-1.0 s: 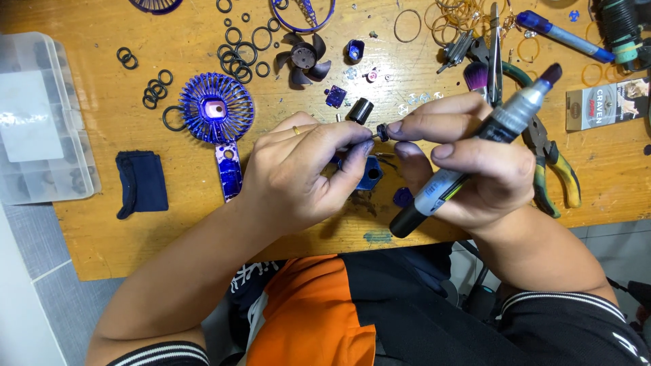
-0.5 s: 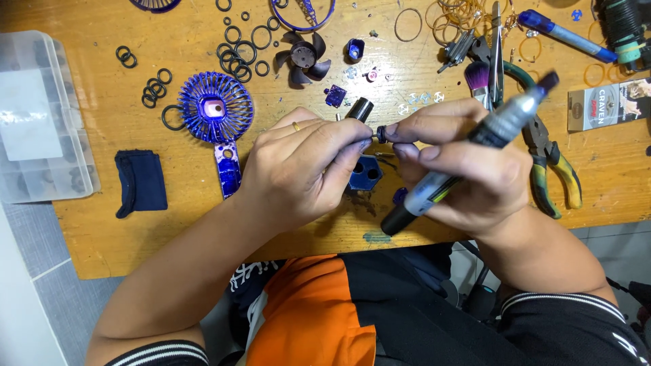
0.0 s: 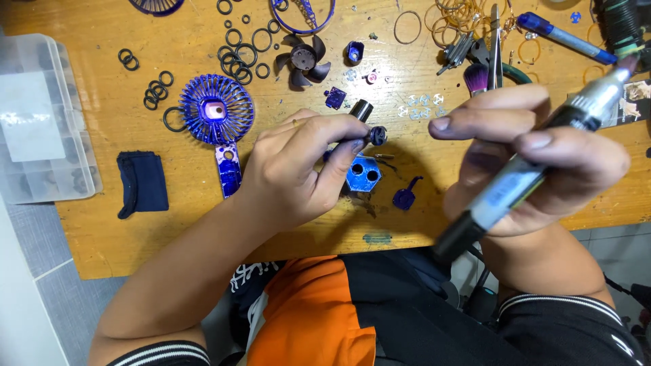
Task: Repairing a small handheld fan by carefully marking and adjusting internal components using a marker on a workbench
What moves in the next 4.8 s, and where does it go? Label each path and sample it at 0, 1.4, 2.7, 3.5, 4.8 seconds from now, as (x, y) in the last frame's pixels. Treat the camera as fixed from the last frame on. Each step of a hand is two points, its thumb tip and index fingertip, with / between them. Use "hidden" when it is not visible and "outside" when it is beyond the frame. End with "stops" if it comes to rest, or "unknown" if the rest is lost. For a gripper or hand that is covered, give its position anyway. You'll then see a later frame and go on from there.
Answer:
black and blue marker: (531, 161) (514, 205) (503, 197) (513, 186) (507, 136)
small round dark motor component: (377, 135) (376, 142) (375, 145) (374, 133) (364, 113)
left hand: (356, 140)/(360, 130) (355, 137)/(363, 132) (358, 138)/(371, 136) (359, 139)/(367, 130) (356, 114)/(361, 109)
right hand: (475, 170)/(520, 153) (436, 185)/(447, 140) (430, 195)/(427, 144) (435, 187)/(424, 136) (448, 143)/(443, 97)

